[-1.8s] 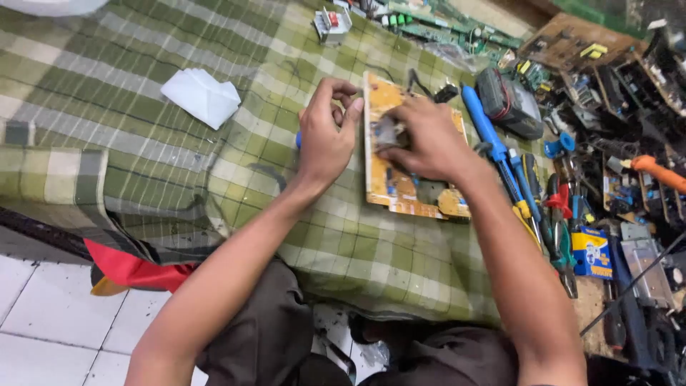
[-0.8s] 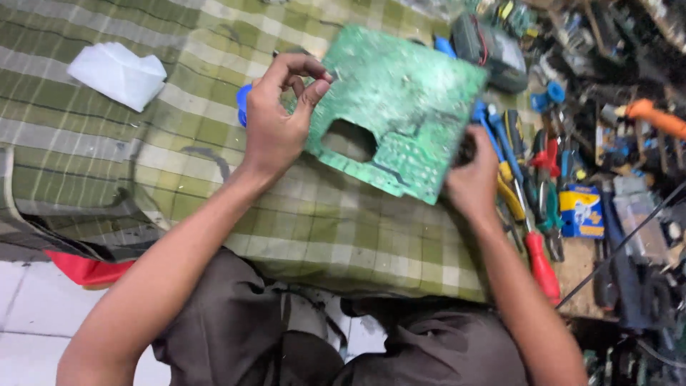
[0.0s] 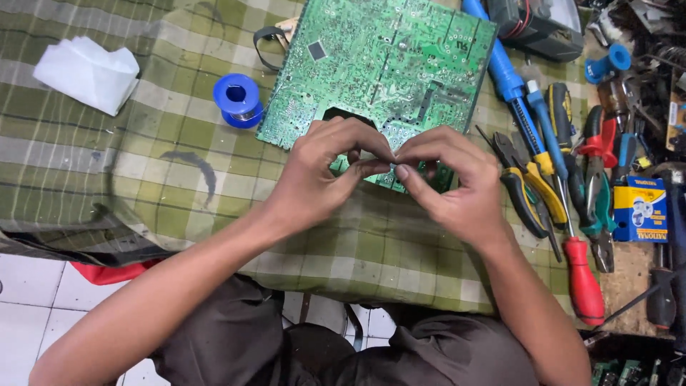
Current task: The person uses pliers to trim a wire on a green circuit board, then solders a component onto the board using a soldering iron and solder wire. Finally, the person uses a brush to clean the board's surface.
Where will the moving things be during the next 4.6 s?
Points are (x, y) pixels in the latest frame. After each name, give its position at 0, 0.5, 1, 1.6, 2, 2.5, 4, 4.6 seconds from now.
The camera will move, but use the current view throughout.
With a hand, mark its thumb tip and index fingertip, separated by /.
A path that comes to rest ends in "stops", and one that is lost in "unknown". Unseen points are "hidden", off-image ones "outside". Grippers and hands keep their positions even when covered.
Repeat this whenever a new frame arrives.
yellow and black cutting pliers: (523, 182) (523, 182) (523, 182) (523, 182) (523, 182) (519, 173) (428, 169) (427, 170)
left hand: (377, 162)/(389, 159) (395, 179)/(395, 166) (396, 167)/(394, 167) (389, 158)/(390, 159) (398, 165)/(397, 164) (391, 162)/(390, 164) (375, 142)/(378, 136) (376, 144)/(378, 135)
right hand: (397, 163)/(396, 164) (401, 162)/(399, 165) (410, 159)/(407, 162) (419, 157)/(413, 157) (414, 161)/(418, 160) (505, 190)/(528, 177) (421, 191)/(442, 173) (418, 193)/(442, 181)

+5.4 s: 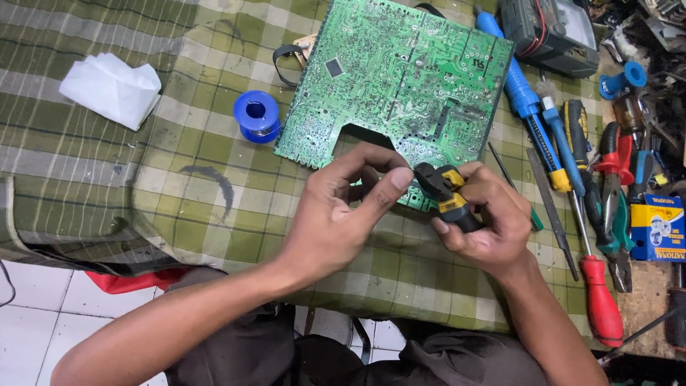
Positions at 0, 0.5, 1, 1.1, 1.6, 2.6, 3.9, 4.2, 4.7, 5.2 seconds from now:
yellow and black cutting pliers: (447, 194) (454, 215) (464, 191) (461, 189) (457, 193) (453, 197) (472, 196) (466, 197) (452, 210) (475, 193)
small red component with wire leads: hidden hidden (412, 180) (414, 180) (416, 180) hidden (420, 189) (418, 188) (410, 198) (407, 174)
left hand: (406, 178)/(408, 175) (409, 193)/(412, 191) (410, 192)/(402, 186) (410, 193)/(405, 190) (411, 193)/(407, 187) (408, 190)/(413, 184) (414, 192)/(419, 189) (410, 190)/(416, 186) (392, 183)/(403, 188) (407, 184)/(397, 182)
right hand: (440, 220)/(463, 202) (441, 239)/(467, 217) (450, 221)/(478, 201) (449, 221)/(475, 201) (445, 222)/(470, 202) (447, 227)/(468, 207) (459, 238)/(484, 203) (455, 238)/(481, 207) (449, 238)/(464, 221) (453, 224)/(488, 200)

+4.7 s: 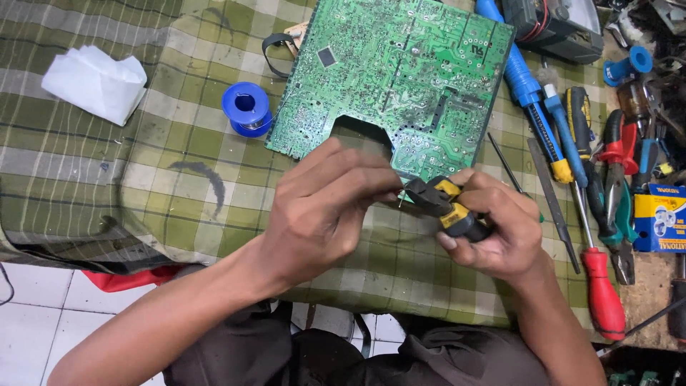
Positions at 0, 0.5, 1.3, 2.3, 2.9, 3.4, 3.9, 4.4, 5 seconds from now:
yellow and black cutting pliers: (447, 205) (471, 186) (465, 192) (460, 195) (467, 194) (454, 195) (452, 194) (457, 193) (452, 190)
small red component with wire leads: (401, 193) (398, 168) (408, 180) (412, 184) (406, 175) (412, 187) (412, 181) hidden hidden
left hand: (383, 177)/(394, 182) (397, 178)/(387, 176) (406, 189)/(400, 182) (406, 191)/(408, 177) (404, 183)/(401, 177) (403, 190)/(406, 186) (400, 183)/(413, 187) (398, 177)/(409, 192) (399, 174)/(409, 186)
right hand: (445, 234)/(460, 216) (449, 219)/(485, 193) (442, 225)/(476, 197) (453, 224)/(476, 203) (460, 218)/(475, 198) (451, 226)/(468, 202) stops

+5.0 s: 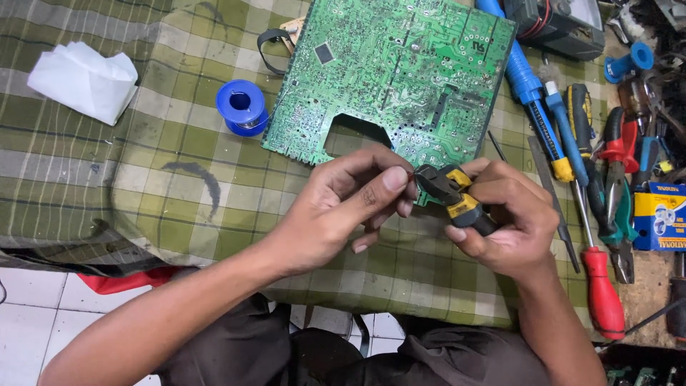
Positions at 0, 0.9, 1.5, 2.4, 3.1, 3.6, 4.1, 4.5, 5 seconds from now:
green circuit board: (389, 86) (389, 86) (389, 86) (413, 107) stops
yellow and black cutting pliers: (456, 196) (528, 137) (552, 185) stops
blue solder wire spool: (243, 108) (243, 108) (243, 108) (243, 108) (243, 108) (240, 116) (326, 105) (431, 113) (384, 122)
left hand: (400, 179)/(410, 190) (378, 154)/(380, 154) (376, 170)/(361, 164) (373, 153)/(362, 161) (402, 188)/(401, 199) (249, 120)/(254, 110) (353, 66)/(346, 51) (488, 90)/(485, 89) (425, 93)/(419, 92)
right hand: (453, 226)/(470, 205) (509, 152)/(537, 151) (549, 139)/(555, 139) (470, 237)/(476, 220) (419, 203)/(423, 194) (544, 133)/(546, 133) (460, 198)/(459, 164) (477, 167)/(472, 173) (510, 142)/(504, 146)

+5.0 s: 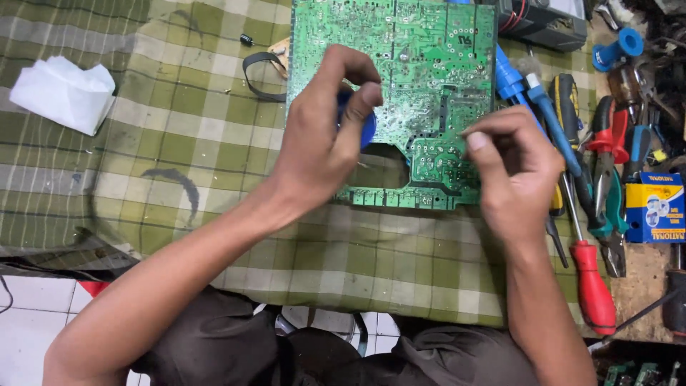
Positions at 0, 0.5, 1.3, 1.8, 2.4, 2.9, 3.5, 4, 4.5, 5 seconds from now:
blue solder wire spool: (356, 118) (396, 156) (362, 108) (372, 117) (362, 124) (367, 121) (375, 131) stops
orange soldering iron: outside outside outside outside outside outside (663, 149) (515, 178) (506, 178) (506, 178)
left hand: (377, 87)/(374, 86) (424, 160)/(422, 156) (340, 132)/(396, 63) (385, 135)/(389, 43) (374, 153)/(399, 73) (359, 145)/(390, 83) (366, 147)/(394, 91) stops
right hand: (474, 133)/(469, 138) (447, 158)/(447, 152) (504, 189)/(500, 184) (550, 191)/(550, 188) (611, 132)/(630, 111) outside outside (537, 183)/(564, 187) (532, 186)/(555, 188) (533, 187)/(556, 188)

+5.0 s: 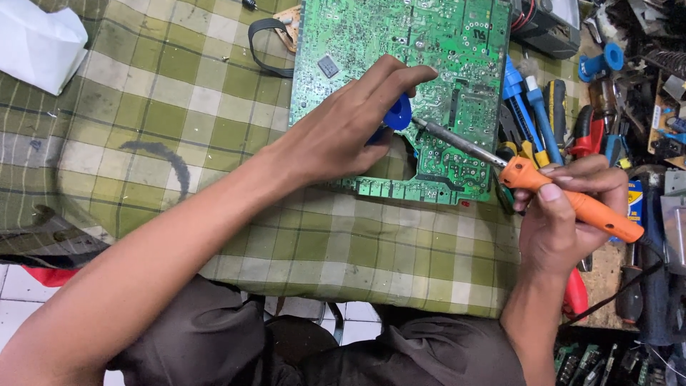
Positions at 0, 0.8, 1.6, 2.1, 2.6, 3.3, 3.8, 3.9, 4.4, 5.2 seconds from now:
blue solder wire spool: (394, 116) (393, 110) (396, 112) (286, 28) (206, 28) stops
orange soldering iron: (523, 176) (524, 172) (521, 172) (585, 169) outside outside outside outside (576, 161) (532, 153)
small red component with wire leads: (465, 204) (465, 204) (465, 204) (465, 204) (465, 204) hidden hidden hidden (458, 191) hidden
left hand: (385, 135)/(430, 76) (383, 129)/(425, 73) (384, 128)/(428, 72) (311, 35)/(309, 19) unknown
right hand: (551, 186)/(570, 188) (550, 181)/(571, 185) (547, 182)/(566, 185) (617, 185)/(628, 193) outside outside outside outside (508, 220)/(506, 201) (484, 197)/(485, 183)

